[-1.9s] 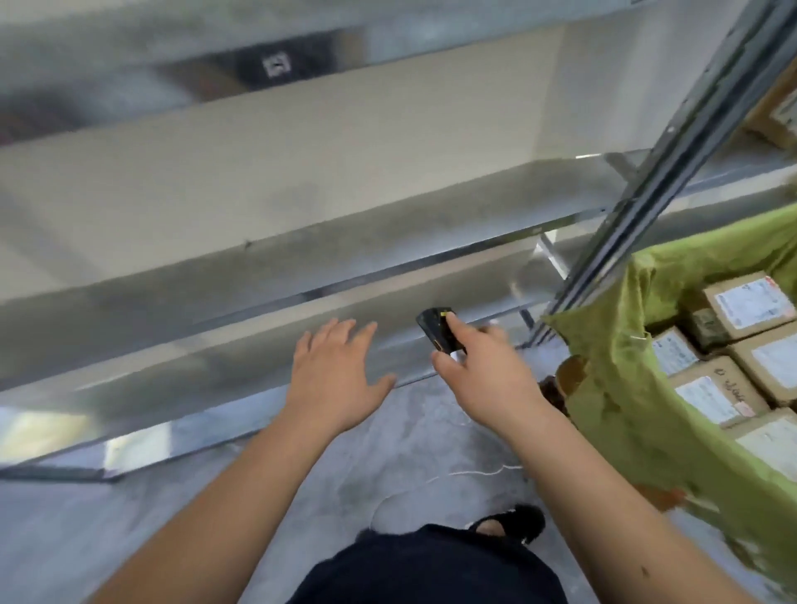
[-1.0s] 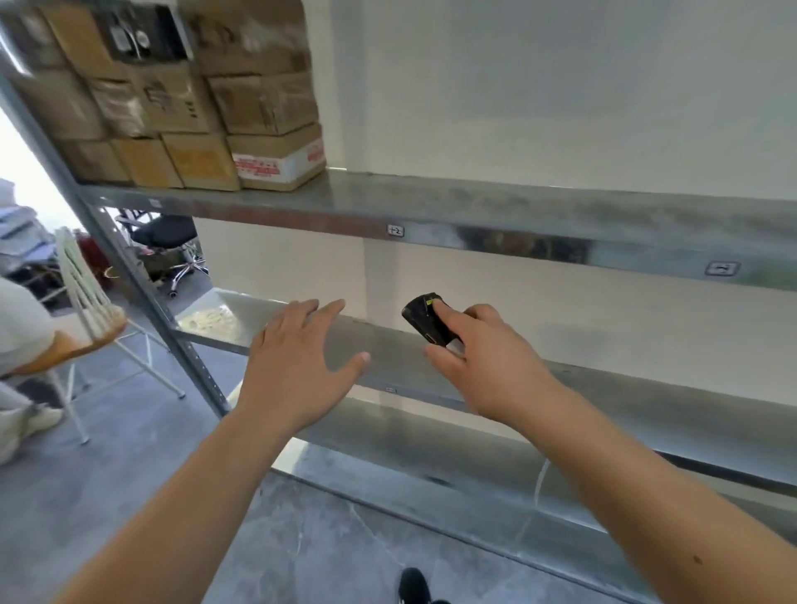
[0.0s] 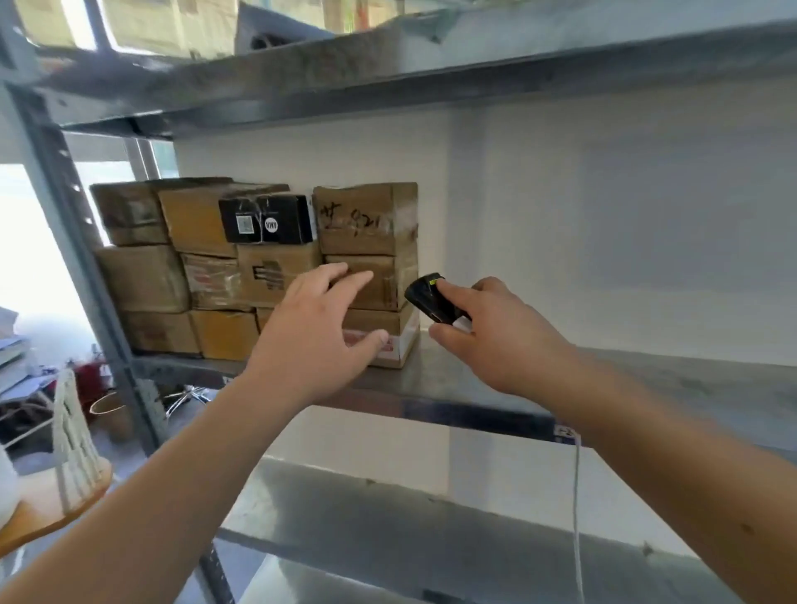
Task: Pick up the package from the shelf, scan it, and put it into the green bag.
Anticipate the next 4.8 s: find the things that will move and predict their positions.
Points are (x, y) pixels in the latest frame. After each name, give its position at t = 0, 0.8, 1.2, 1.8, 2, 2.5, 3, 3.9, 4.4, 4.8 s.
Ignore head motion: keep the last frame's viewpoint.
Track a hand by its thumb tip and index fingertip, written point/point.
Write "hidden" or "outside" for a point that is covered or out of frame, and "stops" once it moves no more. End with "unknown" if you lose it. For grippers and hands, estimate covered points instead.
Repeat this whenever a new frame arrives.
black handheld barcode scanner: (432, 299) (422, 213) (428, 211) (523, 236) (587, 282) (678, 346) (704, 363) (629, 443) (626, 511) (792, 540)
cardboard box with purple-marked label: (366, 219) (366, 219) (367, 219) (458, 209) (513, 242) (585, 307) (614, 329) (581, 325) (576, 329) (636, 366)
left hand: (383, 327)/(367, 267) (389, 215)/(374, 151) (388, 221)/(369, 170) (476, 213)/(464, 169) (510, 241)/(508, 199) (607, 369)/(559, 251) (636, 401)/(599, 279) (605, 398)/(589, 281) (601, 401)/(589, 283) (652, 456)/(618, 291)
right hand: (432, 319)/(435, 278) (418, 231)/(432, 204) (423, 225)/(434, 208) (514, 250)/(515, 233) (572, 298)/(574, 285) (665, 358)/(663, 343) (691, 374)/(688, 344) (623, 455)/(635, 467) (614, 528)/(641, 515) (767, 560)/(796, 538)

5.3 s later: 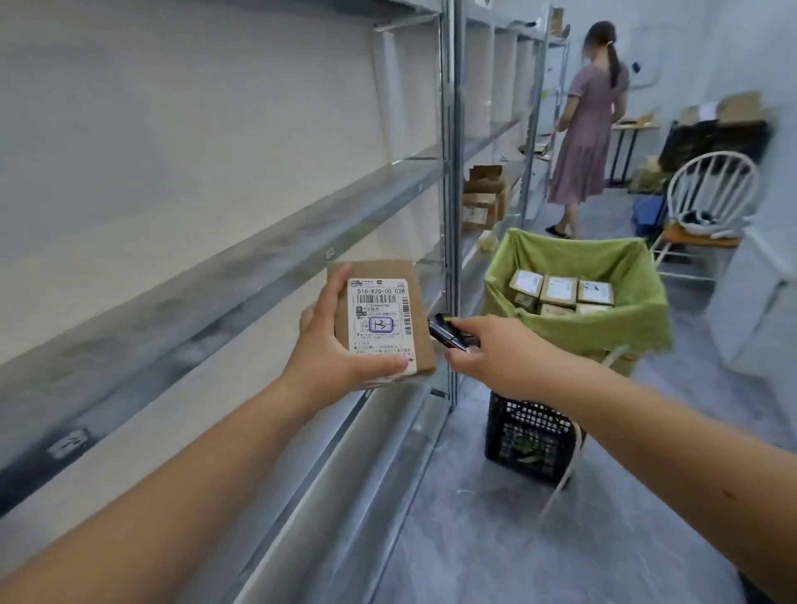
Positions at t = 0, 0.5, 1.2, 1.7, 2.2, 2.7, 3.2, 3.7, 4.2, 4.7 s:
black handheld barcode scanner: (448, 334) (580, 320) (578, 279) (564, 276) (564, 285) (558, 286) (516, 288) (462, 358) (381, 431) (99, 502)
cardboard box with purple-marked label: (380, 321) (533, 303) (538, 263) (524, 294) (527, 305) (528, 304) (528, 304) (528, 304) hidden hidden
left hand: (404, 369)/(354, 263) (550, 331)/(513, 269) (548, 271)/(523, 243) (533, 294)/(520, 277) (526, 307)/(522, 281) (543, 287)/(532, 267) (513, 300)/(482, 286) (469, 396)/(416, 395) (374, 555)/(241, 558) outside
right hand: (449, 351)/(444, 343) (575, 329)/(577, 319) (572, 281)/(578, 280) (559, 277)/(563, 281) (559, 284)/(566, 289) (558, 285)/(561, 284) (523, 290)/(510, 282) (479, 362)/(454, 355) (408, 447)/(377, 431) (133, 526)/(106, 495)

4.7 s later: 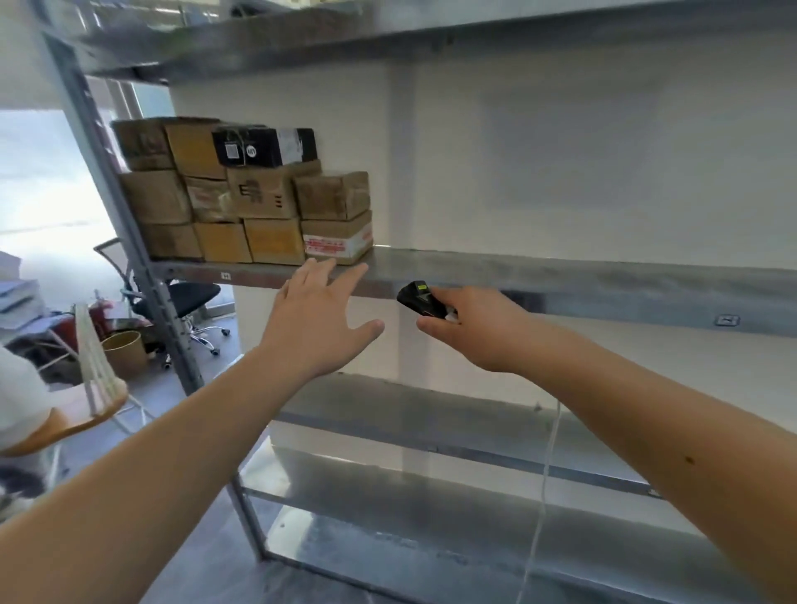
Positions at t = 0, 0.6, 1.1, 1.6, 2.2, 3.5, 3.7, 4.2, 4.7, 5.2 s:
black handheld barcode scanner: (422, 300) (376, 211) (373, 190) (381, 189) (408, 199) (464, 234) (468, 240) (467, 242) (488, 260) (636, 461)
cardboard box with bold black handwriting: (333, 196) (333, 196) (338, 190) (340, 194) (361, 177) (431, 199) (434, 202) (424, 205) (432, 219) (576, 350)
left hand: (382, 315)/(361, 257) (336, 210)/(330, 163) (345, 198)/(336, 159) (349, 160)/(336, 154) (372, 175)/(360, 147) (438, 240)/(431, 168) (441, 242)/(434, 170) (432, 241)/(422, 170) (434, 256)/(438, 178) (550, 405)/(615, 287)
right hand: (419, 314)/(428, 304) (372, 220)/(383, 213) (366, 199)/(384, 201) (372, 195)/(388, 199) (401, 206)/(414, 213) (460, 235)/(465, 232) (466, 245)/(466, 246) (465, 248)/(465, 243) (479, 268)/(490, 263) (588, 454)/(634, 464)

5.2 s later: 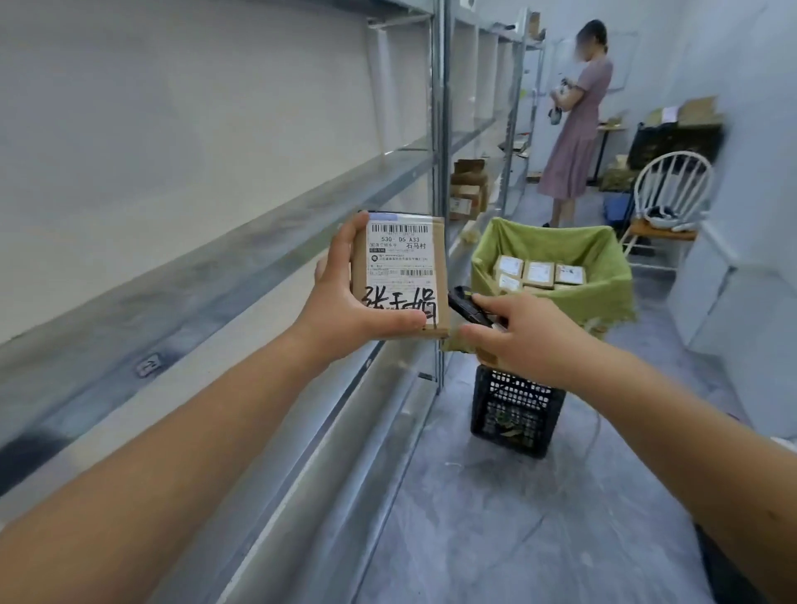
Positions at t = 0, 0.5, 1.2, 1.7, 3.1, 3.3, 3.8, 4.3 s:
black handheld barcode scanner: (468, 306) (614, 306) (610, 260) (593, 239) (594, 258) (590, 257) (539, 268) (477, 340)
cardboard box with bold black handwriting: (400, 274) (571, 271) (572, 239) (565, 232) (580, 251) (580, 251) (580, 251) hidden
left hand: (426, 323)/(373, 213) (591, 300)/(542, 232) (582, 258)/(558, 221) (572, 237)/(555, 222) (567, 261)/(559, 257) (565, 269)/(554, 260) (532, 283)/(506, 271) (490, 377)/(443, 373)
right hand: (457, 328)/(458, 314) (615, 310)/(612, 297) (608, 262)/(609, 265) (588, 238)/(593, 245) (593, 261)/(594, 266) (591, 262)/(594, 264) (547, 270)/(538, 272) (494, 345)/(466, 338)

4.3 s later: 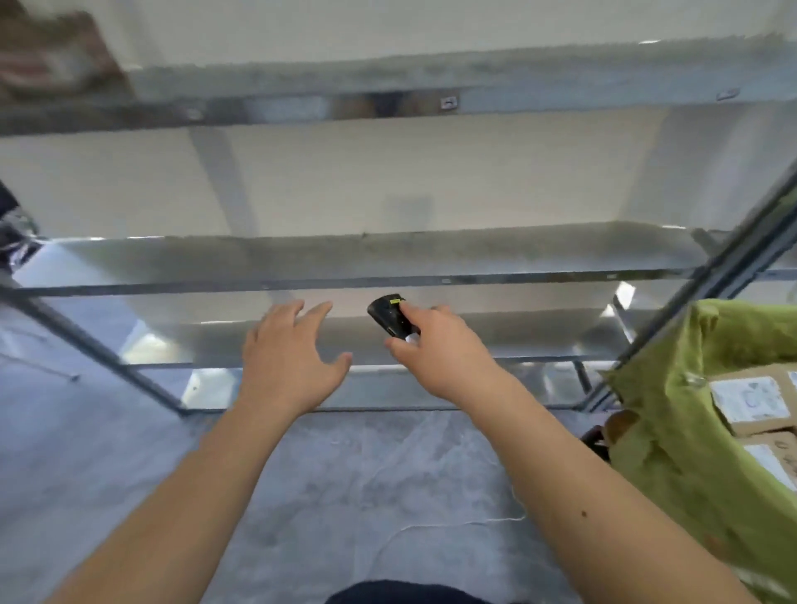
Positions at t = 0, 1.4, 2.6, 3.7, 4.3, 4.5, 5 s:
black handheld barcode scanner: (391, 316) (11, 69) (106, 50) (128, 36) (120, 62) (117, 74) (87, 70)
cardboard box with red-and-white tape: (56, 59) (56, 59) (76, 57) (97, 23) (95, 23) (90, 22) (81, 19)
left hand: (352, 349)/(326, 299) outside (19, 3)/outside (118, 73)/outside (119, 75)/outside (115, 75)/outside (111, 74)/outside
right hand: (389, 335)/(395, 306) (6, 84)/(27, 84) (98, 64)/(120, 55) (124, 43)/(137, 44) (110, 67)/(128, 57) (106, 79)/(126, 75) (78, 79)/(96, 66)

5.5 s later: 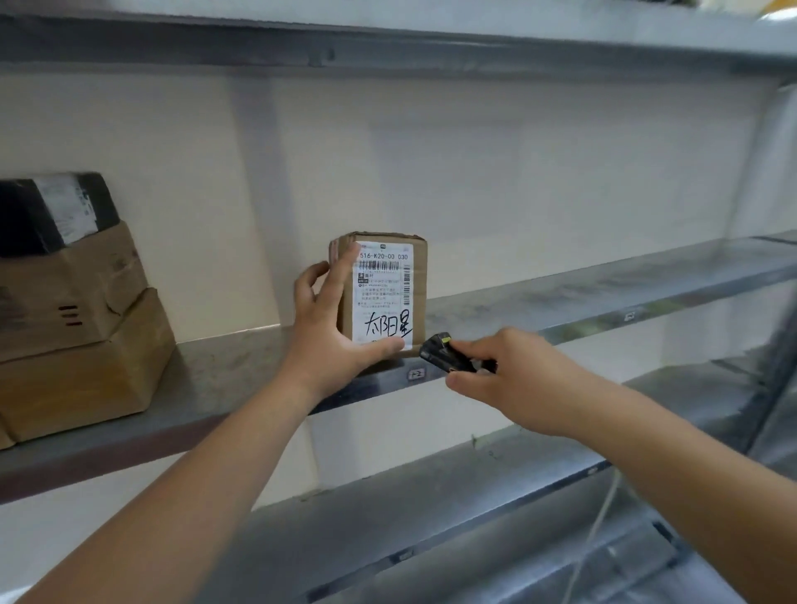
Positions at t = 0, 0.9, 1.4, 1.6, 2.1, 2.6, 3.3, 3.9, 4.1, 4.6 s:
black handheld barcode scanner: (446, 355) outside outside outside outside outside outside outside outside outside
cardboard box with red-and-white tape: (380, 295) outside outside outside outside outside outside stops
left hand: (397, 343)/(353, 247) outside outside outside outside outside outside outside outside outside/(778, 525)
right hand: (448, 372)/(438, 346) outside outside outside outside outside outside outside outside outside

